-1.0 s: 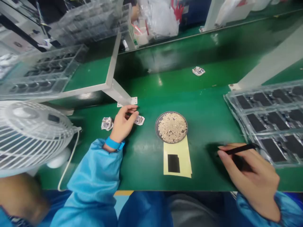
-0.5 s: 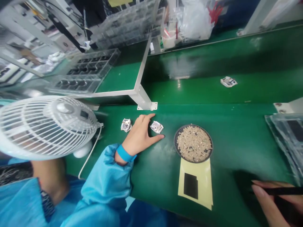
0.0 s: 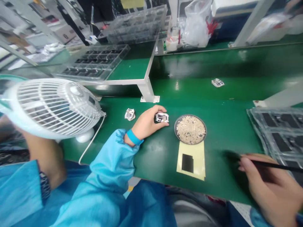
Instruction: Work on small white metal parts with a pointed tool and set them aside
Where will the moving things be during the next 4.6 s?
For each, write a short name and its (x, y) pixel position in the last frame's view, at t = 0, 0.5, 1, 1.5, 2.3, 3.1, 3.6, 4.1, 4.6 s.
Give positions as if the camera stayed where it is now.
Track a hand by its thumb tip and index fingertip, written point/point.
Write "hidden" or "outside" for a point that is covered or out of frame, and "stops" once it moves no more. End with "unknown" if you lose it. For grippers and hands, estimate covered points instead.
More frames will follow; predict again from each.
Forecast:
black tweezers: (272, 166) (225, 151) (223, 152) (222, 166) (226, 169) (220, 168) (222, 169) (221, 170) (224, 169)
small white metal part: (162, 117) (182, 148) (183, 151) (183, 150) (183, 150) (183, 150) (184, 151) (183, 151) (184, 148)
left hand: (168, 124)/(166, 112) (189, 153)/(186, 144) (188, 154)/(188, 148) (186, 152)/(186, 145) (188, 151)/(187, 145) (189, 152)/(187, 146) (188, 153)/(187, 147) (187, 152)/(187, 148) (188, 149)/(188, 145)
right hand: (240, 159)/(242, 157) (208, 157)/(210, 152) (207, 155)/(210, 152) (203, 162)/(207, 161) (204, 164)/(208, 163) (202, 163)/(204, 163) (204, 164)/(206, 164) (202, 165)/(206, 165) (203, 165)/(209, 165)

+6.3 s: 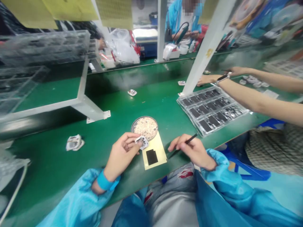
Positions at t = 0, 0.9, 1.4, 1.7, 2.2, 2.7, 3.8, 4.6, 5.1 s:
black tweezers: (184, 144) (239, 113) (212, 115) (193, 116) (151, 120) (149, 123) (148, 121) (148, 121) (152, 120)
small white metal part: (142, 142) (139, 146) (113, 149) (116, 147) (119, 132) (128, 131) (131, 130) (133, 128) (136, 129)
left hand: (144, 142)/(140, 137) (143, 139)/(140, 135) (139, 139)/(138, 130) (141, 132)/(140, 125) (127, 121)/(135, 121) (133, 128)/(140, 122) (143, 133)/(141, 122) (144, 130)/(143, 123) (143, 129)/(144, 124)
right hand: (181, 143)/(180, 149) (229, 114)/(237, 118) unknown

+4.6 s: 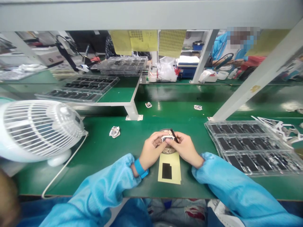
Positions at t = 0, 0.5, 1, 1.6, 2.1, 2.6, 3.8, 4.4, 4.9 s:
black tweezers: (174, 136) (178, 135) (176, 140) (177, 137) (183, 136) (174, 150) (181, 147) stops
small white metal part: (167, 138) (168, 141) (164, 141) (163, 122) (142, 110) stops
small white metal part: (149, 105) (149, 105) (149, 105) (149, 105) (150, 121) (151, 143) (153, 146) stops
left hand: (169, 142)/(169, 135) (168, 140)/(170, 136) (166, 140)/(169, 136) (161, 123)/(162, 118) (153, 107)/(147, 104) (164, 155)/(163, 139) (161, 149)/(164, 144) stops
right hand: (166, 140)/(168, 139) (167, 139)/(169, 135) (171, 141)/(169, 138) (174, 137)/(171, 136) (177, 136)/(176, 141) (167, 157)/(167, 154) (172, 150)/(173, 147) (172, 150)/(171, 147) (172, 150)/(170, 147)

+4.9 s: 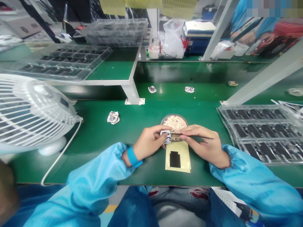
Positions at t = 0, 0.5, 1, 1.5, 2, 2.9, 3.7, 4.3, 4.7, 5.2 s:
black tweezers: (192, 134) (194, 137) (198, 135) (195, 137) (194, 128) outside (243, 127) (190, 126) stops
small white metal part: (166, 136) (167, 136) (168, 134) (168, 133) (167, 132) (172, 141) (170, 140) (172, 132) stops
small black screen module: hidden hidden hidden hidden hidden hidden (226, 123) (173, 130) stops
left hand: (168, 135)/(170, 129) (170, 136)/(172, 128) (168, 131)/(171, 124) (167, 130)/(169, 123) (166, 128)/(169, 121) (175, 139)/(166, 132) (168, 134)/(174, 130) (175, 140)/(172, 121) (172, 139)/(171, 122) (172, 137)/(172, 122)
right hand: (182, 138)/(182, 135) (183, 139)/(183, 136) (186, 138)/(186, 135) (183, 139)/(183, 136) (186, 131)/(187, 130) outside (234, 128)/(233, 118) (177, 132)/(186, 128) (177, 132)/(186, 130) (176, 131)/(187, 131)

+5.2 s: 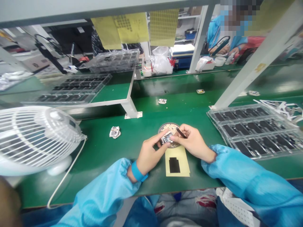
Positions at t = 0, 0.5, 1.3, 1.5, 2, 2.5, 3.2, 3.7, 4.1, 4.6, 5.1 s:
black tweezers: (181, 133) (180, 133) (178, 132) (178, 133) (179, 133) (173, 134) (191, 122) (186, 128) (176, 130) (182, 130) (198, 134)
small white metal part: (167, 138) (168, 138) (171, 138) (171, 139) (171, 138) (176, 136) (198, 112) (180, 125) (165, 109) (158, 107) (158, 107)
small white metal part: (162, 101) (162, 101) (162, 101) (162, 101) (162, 101) (162, 101) (162, 101) (162, 101) (162, 101) (154, 102) (158, 175)
left hand: (169, 144)/(167, 130) (169, 143)/(167, 131) (169, 142)/(170, 134) (169, 142)/(171, 135) (167, 140)/(169, 132) (168, 139)/(171, 130) (179, 123)/(181, 120) (175, 129)/(179, 125) (163, 110)/(163, 106) (158, 105)/(153, 102) (168, 159)/(164, 154)
right hand: (170, 138)/(180, 136) (170, 138)/(177, 134) (166, 140)/(171, 139) (165, 139)/(173, 140) (172, 137)/(170, 135) (174, 138)/(168, 134) (184, 123)/(184, 121) (180, 129)/(179, 127) (176, 132)/(173, 131) (176, 133)/(176, 134) (192, 137)/(190, 141)

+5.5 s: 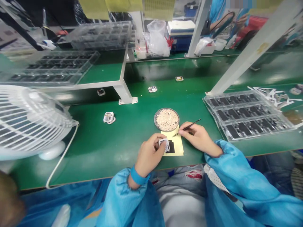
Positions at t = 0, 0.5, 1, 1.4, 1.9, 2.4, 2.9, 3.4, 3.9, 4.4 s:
black tweezers: (187, 127) (189, 128) (188, 134) (189, 135) (187, 134) (186, 137) (195, 154) (198, 152) (274, 121) (290, 114)
small white metal part: (164, 144) (167, 143) (166, 143) (164, 145) (154, 159) (145, 173) (155, 183) (160, 162) (170, 153) (176, 153)
left hand: (166, 144)/(166, 140) (166, 142)/(166, 139) (166, 142)/(167, 139) (166, 141)/(167, 138) (163, 140)/(165, 135) (161, 139)/(163, 133) (166, 144)/(167, 138) (161, 139)/(160, 131) (163, 139)/(156, 132) (165, 141)/(161, 136)
right hand: (179, 131)/(179, 131) (180, 133)/(180, 133) (177, 140)/(175, 138) (178, 141)/(178, 139) (177, 141)/(176, 139) (176, 143)/(176, 142) (182, 157)/(181, 156) (198, 145)/(190, 157) (262, 116)/(254, 124) (274, 119)/(281, 119)

